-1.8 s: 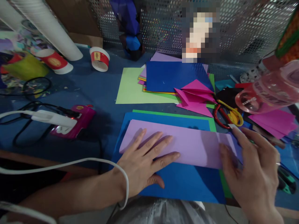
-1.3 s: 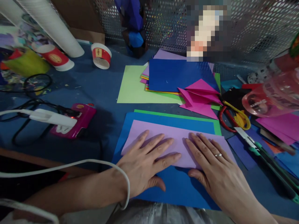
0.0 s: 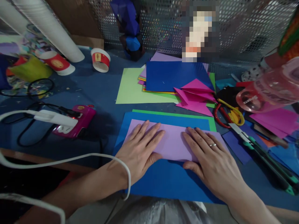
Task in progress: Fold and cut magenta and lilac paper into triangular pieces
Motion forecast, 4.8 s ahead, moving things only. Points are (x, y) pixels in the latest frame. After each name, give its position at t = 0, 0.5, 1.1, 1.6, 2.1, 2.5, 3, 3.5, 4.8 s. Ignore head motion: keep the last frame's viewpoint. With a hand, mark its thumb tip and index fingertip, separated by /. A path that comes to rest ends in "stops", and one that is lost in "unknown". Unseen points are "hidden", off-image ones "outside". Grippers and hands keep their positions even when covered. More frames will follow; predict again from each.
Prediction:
lilac paper sheet: (172, 141) (173, 141) (174, 142) (174, 145) (176, 148) (172, 139) (174, 139) (172, 140) (169, 142)
left hand: (160, 156)/(164, 132) (161, 153)/(164, 132) (167, 131)/(161, 134) (165, 130)/(165, 124) (169, 128)/(163, 131) (153, 123)/(152, 124) (157, 123)/(153, 124) (156, 122)/(152, 123) (156, 122)/(153, 128)
right hand: (181, 164)/(183, 134) (200, 149)/(197, 131) (196, 141)/(199, 126) (198, 139)/(199, 138) (202, 136)/(203, 138) (216, 123)/(207, 128) (210, 123)/(210, 135) (211, 123)/(211, 137) (208, 124)/(214, 139)

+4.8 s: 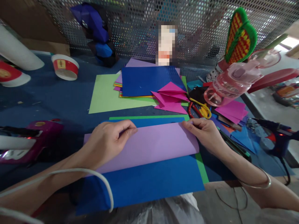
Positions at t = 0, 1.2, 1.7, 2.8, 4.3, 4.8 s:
lilac paper sheet: (149, 145) (152, 151) (150, 154) (148, 160) (153, 160) (153, 160)
left hand: (134, 128)/(133, 134) (137, 133)/(136, 139) (140, 136)/(141, 138) (141, 139)/(144, 142) (114, 135)/(117, 139) (113, 133)/(116, 132)
right hand: (181, 122)/(189, 134) (180, 126)/(187, 136) (180, 130)/(185, 135) (152, 139)/(150, 143) (159, 139)/(158, 145) (159, 139)/(158, 145)

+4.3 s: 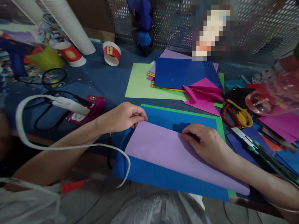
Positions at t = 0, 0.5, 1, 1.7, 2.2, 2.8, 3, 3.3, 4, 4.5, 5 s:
lilac paper sheet: (177, 152) (177, 151) (177, 151) (179, 147) (182, 143) (181, 144) (180, 143) (177, 142) (176, 145) stops
left hand: (145, 119)/(145, 124) (145, 117)/(146, 117) (145, 119)/(145, 117) (145, 110)/(144, 116) (147, 113)/(131, 122) (148, 114)/(130, 121) (148, 115)/(131, 123) unknown
right hand: (185, 133)/(182, 139) (185, 134)/(183, 138) (185, 133)/(182, 138) (190, 129)/(187, 134) (198, 127)/(193, 133) (194, 127)/(191, 133) (192, 127)/(189, 132) (189, 127)/(188, 131) (184, 129)/(184, 135) stops

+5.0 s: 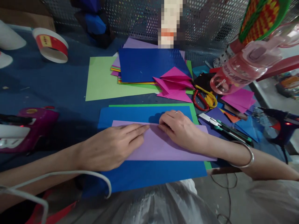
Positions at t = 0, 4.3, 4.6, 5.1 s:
lilac paper sheet: (155, 142) (162, 143) (159, 142) (159, 143)
left hand: (134, 143)/(147, 137) (142, 150)/(158, 134) (145, 152)/(163, 132) (145, 151)/(163, 132)
right hand: (161, 124)/(162, 128) (201, 137)/(185, 137) (168, 164)/(156, 143) (160, 182)/(151, 144)

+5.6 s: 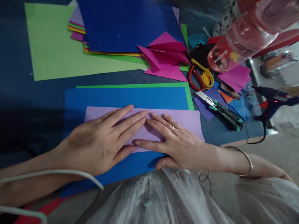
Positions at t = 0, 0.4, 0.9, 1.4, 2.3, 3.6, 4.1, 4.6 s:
left hand: (136, 145)/(147, 120) (136, 144)/(148, 116) (142, 159)/(144, 124) (144, 187)/(146, 146) (108, 195)/(94, 160) (137, 185)/(130, 143) unknown
right hand: (153, 173)/(136, 143) (153, 172)/(134, 143) (154, 174)/(135, 144) (154, 174)/(135, 144) (154, 175)/(135, 142) (131, 191)/(123, 139) (156, 181)/(152, 133) (180, 173)/(190, 130)

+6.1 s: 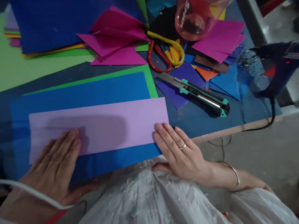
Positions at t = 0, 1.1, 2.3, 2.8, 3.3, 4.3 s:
lilac paper sheet: (104, 128) (113, 129) (91, 131) (91, 129) (100, 127) (101, 131)
left hand: (97, 176)/(77, 142) (99, 201)/(62, 157) (79, 202)/(49, 164) unknown
right hand: (150, 167)/(151, 134) (156, 163)/(159, 137) (73, 207)/(71, 150) (121, 180)/(122, 131) (147, 165)/(152, 127) (151, 159)/(151, 132)

